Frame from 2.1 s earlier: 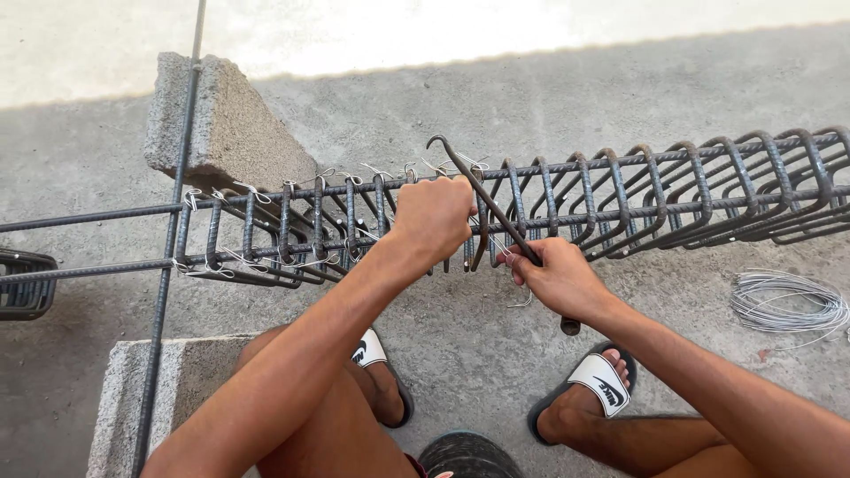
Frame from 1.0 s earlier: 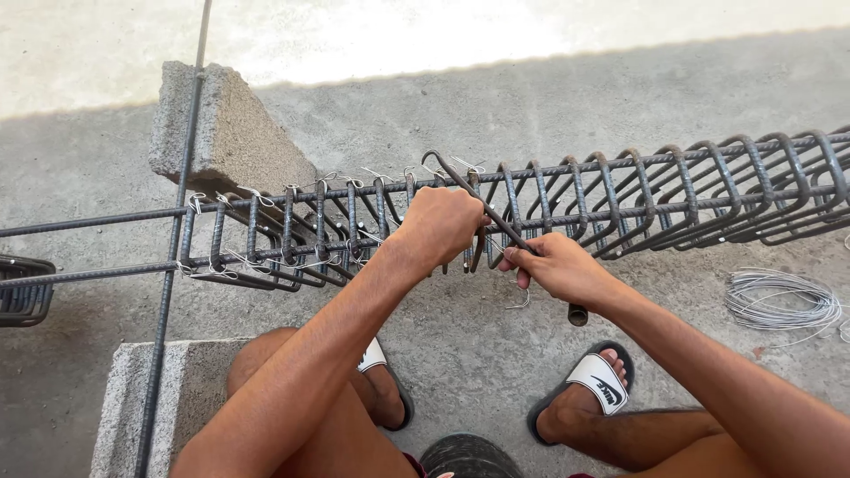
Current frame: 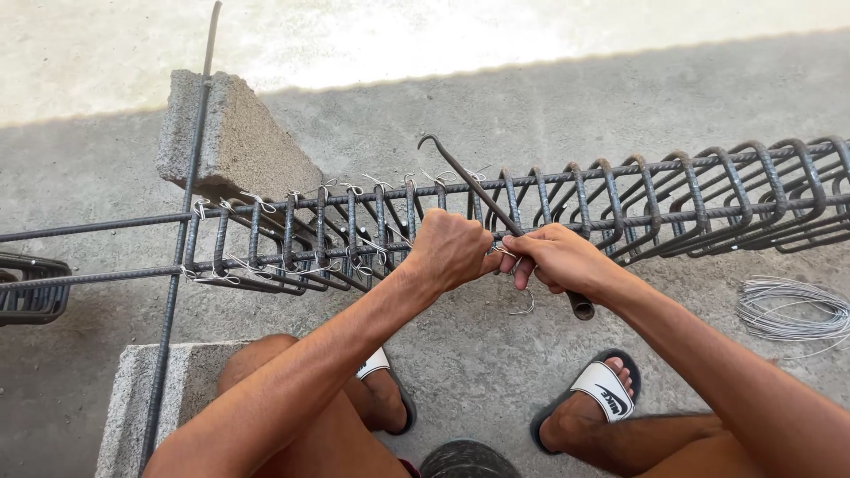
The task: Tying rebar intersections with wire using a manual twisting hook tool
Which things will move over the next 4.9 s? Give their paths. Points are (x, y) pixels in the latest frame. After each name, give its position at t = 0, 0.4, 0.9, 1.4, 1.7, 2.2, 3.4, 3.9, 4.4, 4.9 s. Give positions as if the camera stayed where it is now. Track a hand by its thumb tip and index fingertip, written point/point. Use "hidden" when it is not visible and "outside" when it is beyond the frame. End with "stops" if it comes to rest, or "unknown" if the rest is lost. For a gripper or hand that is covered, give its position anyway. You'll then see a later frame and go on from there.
metal twisting hook tool: (503, 218) (524, 217) (595, 258) (574, 338) (547, 338) (542, 338) (564, 318) (576, 323) (578, 325) (581, 331)
short silver tie wire: (501, 248) (492, 237) (499, 236) (488, 240) (490, 238) (490, 238) (481, 232) (491, 237) (496, 237) (500, 243)
left hand: (498, 251)/(461, 251) (487, 234)/(462, 245) (482, 230)/(472, 238) (485, 236)/(476, 242) (485, 231)/(479, 243) (489, 228)/(480, 244) (502, 227)/(475, 220) (505, 230)/(479, 228) (500, 225)/(480, 227) (498, 232)/(480, 240)
right hand: (508, 242)/(508, 271) (530, 238)/(526, 265) (616, 282)/(604, 318) (603, 405)/(580, 379) (559, 379)/(550, 357) (545, 366)/(539, 348) (620, 412)/(594, 331) (640, 414)/(616, 337) (645, 419)/(620, 340) (641, 411)/(616, 346)

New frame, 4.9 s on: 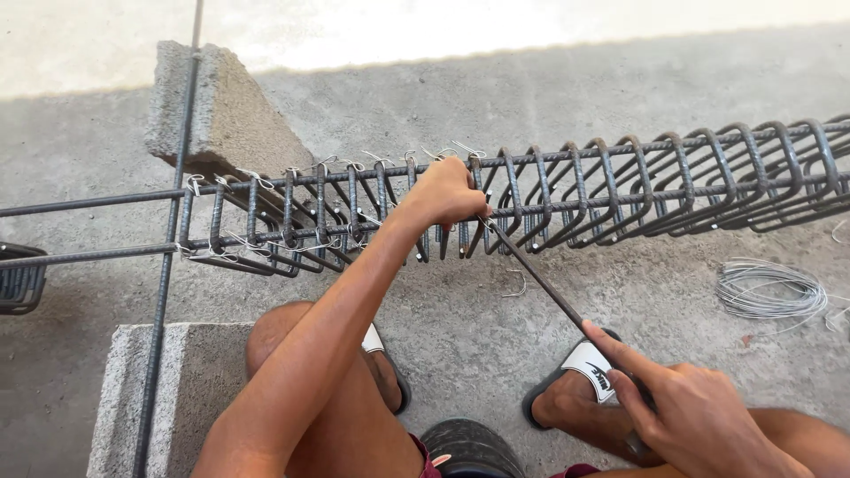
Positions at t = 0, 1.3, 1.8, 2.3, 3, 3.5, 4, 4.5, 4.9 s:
metal twisting hook tool: (564, 307) (609, 309) (633, 287) (612, 288) (591, 296) (626, 265) (646, 229) (629, 261) (604, 273)
short silver tie wire: (486, 220) (509, 227) (507, 228) (496, 220) stops
left hand: (484, 209)/(466, 217) (478, 205)/(477, 217) (471, 207)/(477, 213) (466, 223)/(485, 191) (465, 225)/(483, 190) (473, 231)/(479, 189) (460, 240)/(485, 200) (465, 239)/(482, 202) (457, 238)/(486, 206)
right hand: (621, 381)/(597, 320) (642, 451)/(662, 315) (734, 355)/(709, 319) (698, 351)/(714, 346) (674, 367)/(687, 353) (725, 315)/(770, 220) (758, 257)/(784, 181) (729, 321)/(661, 241) (709, 345)/(649, 291)

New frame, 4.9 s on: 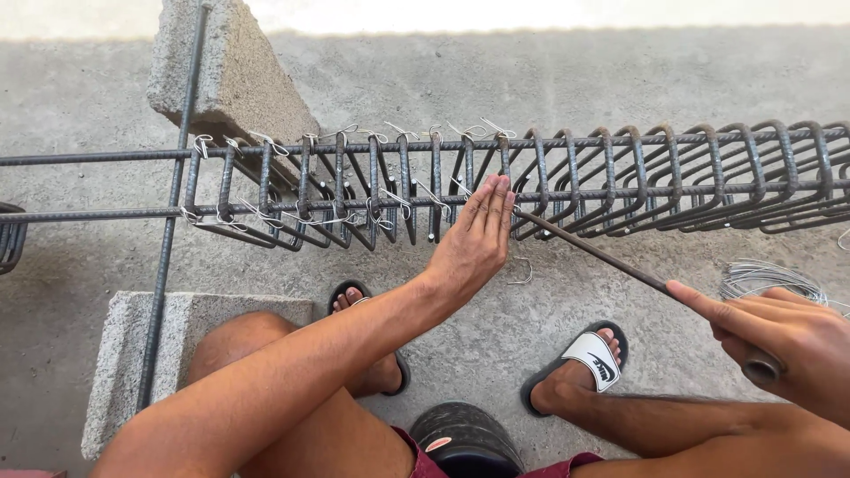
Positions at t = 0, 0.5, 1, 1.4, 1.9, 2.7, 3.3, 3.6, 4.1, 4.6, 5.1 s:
metal twisting hook tool: (630, 270) (606, 254) (614, 245) (641, 263) (659, 260) (657, 267) (661, 281) (652, 278) (645, 287) (634, 313) (629, 318)
short silver tie wire: (514, 208) (511, 209) (518, 205) (519, 202) (521, 210) (509, 217) (509, 228) (505, 226) (512, 218) hidden hidden
left hand: (479, 227)/(512, 195) (476, 225)/(511, 194) (481, 223)/(516, 193) (481, 224)/(514, 190) (486, 218)/(508, 191) (477, 192)/(482, 195) (476, 232)/(496, 193) (472, 237)/(492, 197) (477, 235)/(497, 198) (493, 212)/(502, 190) (482, 202)/(491, 211)
right hand: (733, 347)/(677, 290) (695, 315)/(649, 263) (694, 291)/(653, 248) (734, 327)/(690, 280) (760, 321)/(704, 272) (760, 321)/(696, 273) (769, 340)/(706, 289) (756, 331)/(694, 285) (727, 325)/(682, 290) (706, 343)/(666, 324) (704, 349)/(661, 329)

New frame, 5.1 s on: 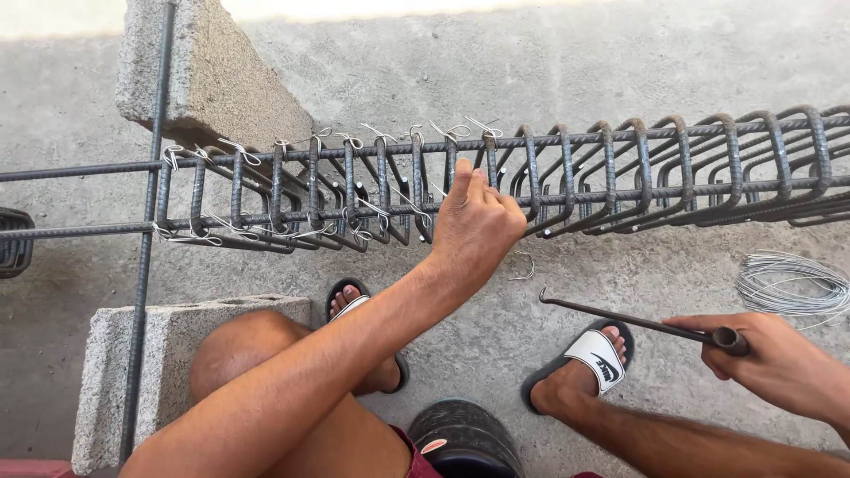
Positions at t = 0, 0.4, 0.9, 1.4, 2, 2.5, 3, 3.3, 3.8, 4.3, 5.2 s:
metal twisting hook tool: (635, 321) (631, 321) (664, 301) (678, 284) (662, 292) (659, 298) (658, 301) (657, 303) (656, 302) (640, 294) (641, 318)
left hand: (478, 201)/(487, 211) (476, 201)/(485, 221) (477, 193)/(489, 207) (490, 123)/(485, 120) (524, 148)/(502, 146) (500, 136)/(484, 140) (495, 140)/(488, 145) (494, 121)/(486, 116) (513, 156)/(485, 146) (513, 160)/(483, 140) (494, 314)/(485, 312)
right hand: (714, 357)/(669, 333) (713, 356)/(668, 334) (771, 356)/(705, 312) (766, 339)/(723, 298) (742, 337)/(701, 305) (735, 342)/(698, 308) (733, 341)/(697, 311) (738, 346)/(698, 314) (736, 343)/(696, 314) (714, 337)/(673, 302) (700, 349)/(693, 353)

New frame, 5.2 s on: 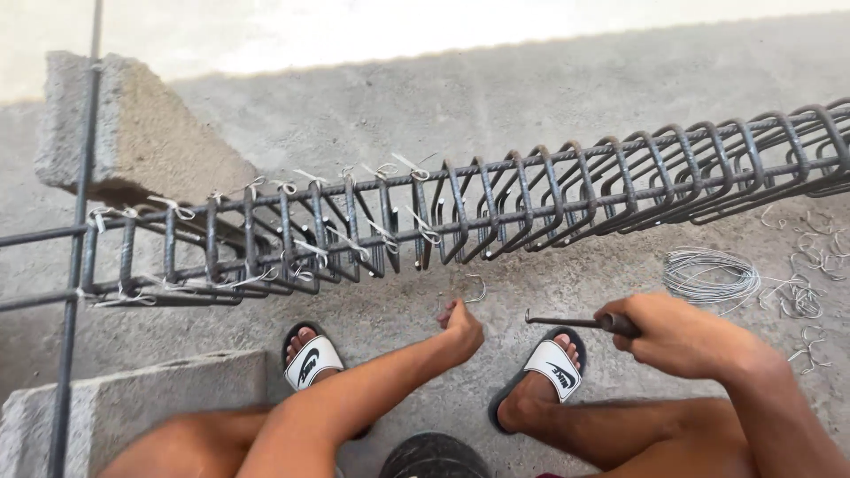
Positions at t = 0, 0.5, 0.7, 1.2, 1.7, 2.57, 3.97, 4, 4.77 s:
metal twisting hook tool: (579, 323) (588, 336) (590, 328) (591, 341) (593, 359) (591, 347) (750, 228) (729, 246) (577, 126)
short silver tie wire: (478, 288) (478, 288) (480, 289) (485, 290) (480, 292) (529, 363) (499, 183) (508, 174) (512, 176)
left hand: (454, 332)/(445, 331) (469, 390)/(466, 389) (497, 333)/(491, 331) (470, 276)/(480, 269) (481, 288)/(487, 282) (534, 357)/(527, 354) (482, 157)/(461, 164) (481, 154)/(462, 163) (496, 167)/(508, 183)
right hand: (632, 346)/(626, 350) (644, 356)/(611, 348) (650, 348)/(615, 341) (650, 368)/(615, 356) (636, 368)/(623, 364) (639, 369)/(629, 372) (770, 163)/(775, 186) (770, 163)/(775, 186) (560, 179)/(548, 221)

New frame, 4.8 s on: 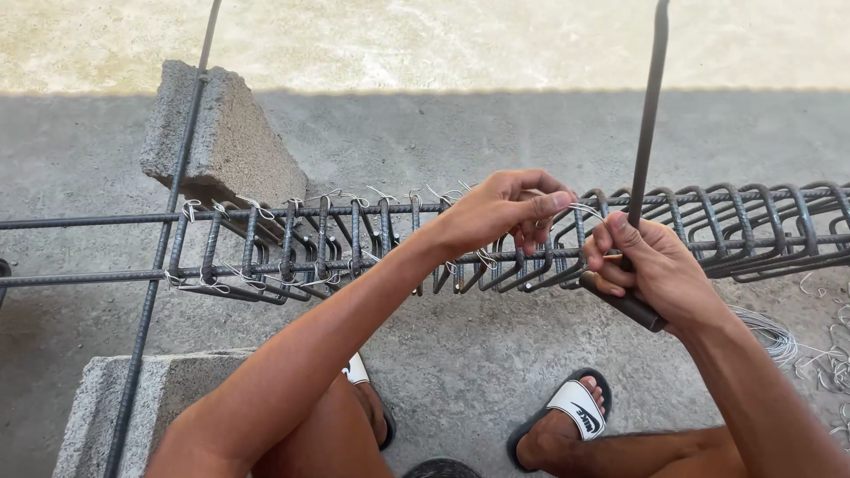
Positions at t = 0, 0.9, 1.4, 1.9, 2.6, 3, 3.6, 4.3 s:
metal twisting hook tool: (641, 166) (586, 191) (579, 212) (570, 220) (560, 233) (554, 233) (552, 236) (525, 267)
short silver tie wire: (584, 208) (572, 245) (570, 253) (565, 254) (560, 265) (557, 265) (549, 273) (523, 289)
left hand: (564, 198)/(569, 213) (564, 235)/(517, 256) (559, 245)/(511, 268) (555, 249)/(509, 271) (548, 259)/(519, 283) (545, 260)/(521, 278) (533, 266)/(509, 294) (499, 293)/(495, 301)
right hand: (620, 213)/(604, 252) (588, 250)/(595, 286) (583, 258)/(588, 293) (579, 260)/(590, 293) (575, 270)/(590, 301) (572, 269)/(590, 299) (557, 271)/(576, 311) (536, 294)/(554, 326)

